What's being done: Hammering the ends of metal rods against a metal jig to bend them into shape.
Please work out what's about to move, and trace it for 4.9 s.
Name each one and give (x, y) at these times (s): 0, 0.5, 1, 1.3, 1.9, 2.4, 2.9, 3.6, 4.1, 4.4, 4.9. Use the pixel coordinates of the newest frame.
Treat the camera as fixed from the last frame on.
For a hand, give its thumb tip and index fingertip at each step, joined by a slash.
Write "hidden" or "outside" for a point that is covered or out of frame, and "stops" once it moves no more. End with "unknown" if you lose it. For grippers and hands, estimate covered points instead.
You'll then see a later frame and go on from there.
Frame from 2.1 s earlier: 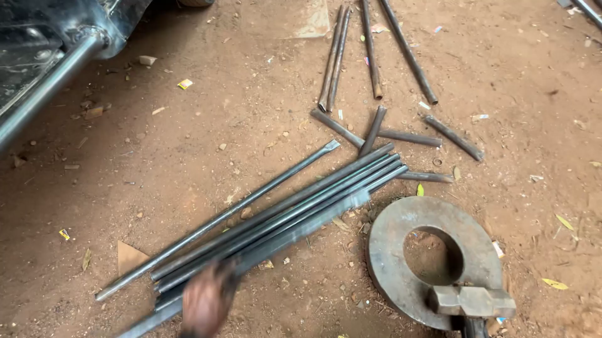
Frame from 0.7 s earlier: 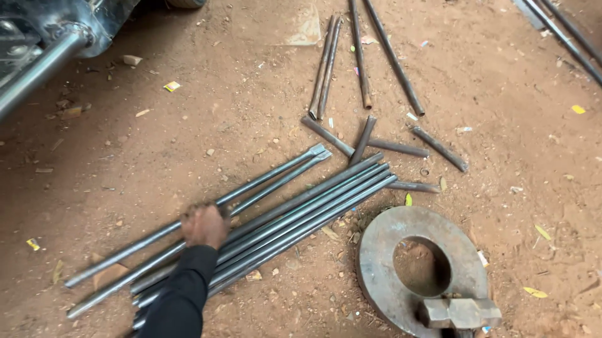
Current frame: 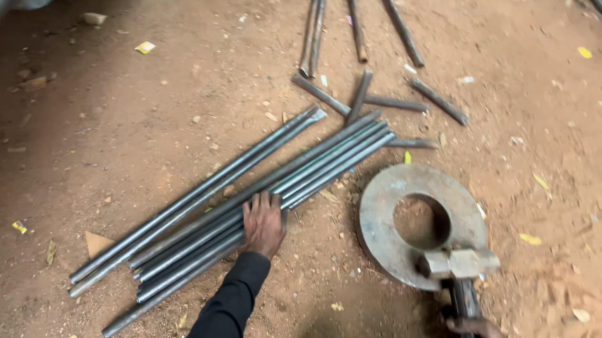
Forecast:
sledgehammer with dark handle: (456, 284) (454, 290) (457, 298) (458, 297) (462, 296) (460, 295) (458, 293) (431, 249) (402, 259) (419, 262) (471, 253)
long shiny steel rod: (256, 230) (263, 257) (233, 310) (232, 309) (240, 308) (245, 308) (228, 317) (223, 319) (224, 317) (219, 322) (220, 317)
left hand: (288, 210)/(274, 196) (264, 266)/(250, 248) (229, 321)/(223, 312) (226, 320)/(222, 308) (310, 275)/(293, 273) (320, 270)/(300, 283) stops

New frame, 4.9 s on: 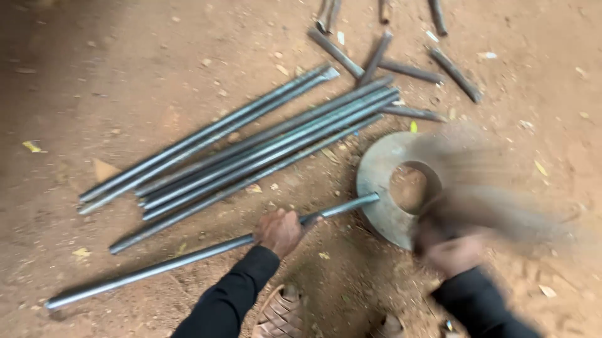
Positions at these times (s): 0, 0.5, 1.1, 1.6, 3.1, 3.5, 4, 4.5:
sledgehammer with dark handle: (461, 211) (492, 157) (385, 218) (573, 132) (412, 170) (518, 125) (410, 169) (419, 214)
long shiny steel rod: (218, 249) (218, 253) (209, 260) (215, 246) (218, 250) (215, 246) (219, 251) (219, 251)
right hand: (434, 219)/(429, 207) (466, 209)/(462, 193) (385, 248)/(386, 225) (502, 178)/(502, 164) (400, 224)/(406, 205) (441, 213)/(449, 201) (403, 222)/(409, 201) (420, 235)/(422, 214)

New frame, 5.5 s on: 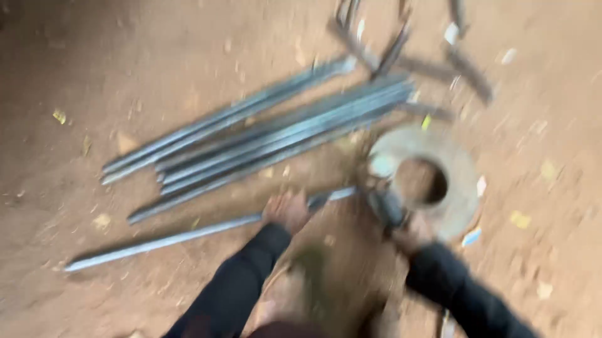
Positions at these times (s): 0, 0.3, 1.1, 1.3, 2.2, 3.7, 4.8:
sledgehammer with dark handle: (386, 195) (441, 142) (411, 185) (488, 128) (599, 124) (450, 162) (414, 239)
left hand: (330, 200)/(303, 205) (326, 207)/(299, 212) (332, 210)/(304, 212) (332, 208)/(302, 210) (326, 203)/(297, 211) (325, 205)/(296, 210) (317, 208)/(301, 206)
right hand: (392, 220)/(399, 212) (429, 197)/(433, 184) (404, 237)/(411, 223) (449, 199)/(456, 178) (523, 193)/(519, 168) (435, 221)/(436, 216) (403, 274)/(409, 268)

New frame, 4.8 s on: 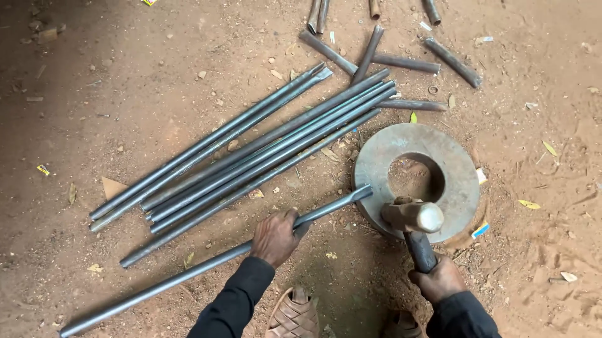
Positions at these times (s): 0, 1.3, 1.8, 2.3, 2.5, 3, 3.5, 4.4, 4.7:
sledgehammer with dark handle: (418, 237) (415, 228) outside (398, 208) (495, 143) (388, 200) (573, 121) (545, 100) (402, 202)
long shiny steel rod: (222, 258) (227, 264) (229, 266) (221, 276) (232, 268) (221, 269) (228, 266) (227, 267) (221, 275)
left hand: (310, 223)/(294, 224) (319, 229)/(295, 241) (320, 228)/(296, 236) (314, 235)/(293, 242) (319, 233)/(295, 243) (314, 222)/(298, 226) (318, 229)/(292, 245) stops
right hand: (412, 275)/(418, 267) (405, 275)/(414, 260) (571, 152)/(583, 143) (403, 253)/(403, 239) (465, 208)/(469, 188) (402, 228)/(410, 225) (504, 186)/(508, 173) (474, 168)/(478, 152) (405, 245)/(409, 244)

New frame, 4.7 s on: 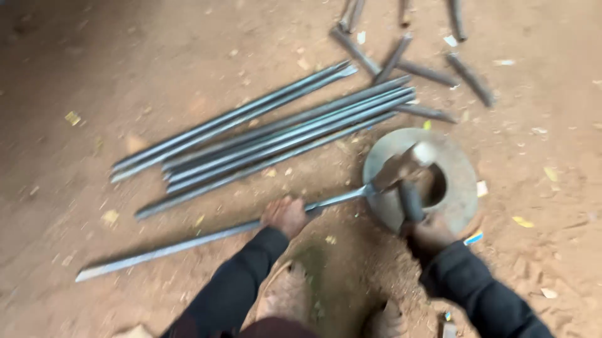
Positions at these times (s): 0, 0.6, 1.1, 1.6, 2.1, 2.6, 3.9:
sledgehammer with dark handle: (407, 188) (459, 195) (516, 131) (399, 174) (406, 179) (483, 153) (418, 217)
right hand: (405, 227)/(409, 227) (427, 226)/(428, 223) (476, 199)/(476, 185) (403, 222)/(406, 214) (409, 219)/(415, 216) (449, 204)/(453, 194) (407, 257)/(418, 251)

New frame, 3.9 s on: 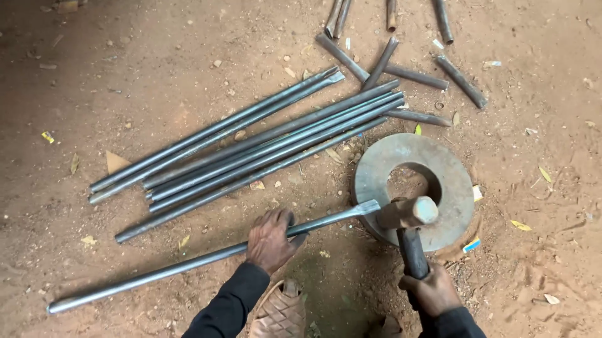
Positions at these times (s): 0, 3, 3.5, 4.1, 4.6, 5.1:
sledgehammer with dark handle: (410, 237) (437, 245) (437, 245) (437, 252) (447, 251) (446, 254)
long shiny steel rod: (218, 255) (215, 121) stops
long dark steel rod: (251, 178) (256, 177) (264, 175) (269, 188) (241, 229) (235, 235)
left hand: (307, 230)/(290, 227) (284, 175)/(275, 162) (280, 174)/(270, 162) (276, 187)/(266, 185) (257, 220)/(240, 242) (300, 220)/(287, 213)

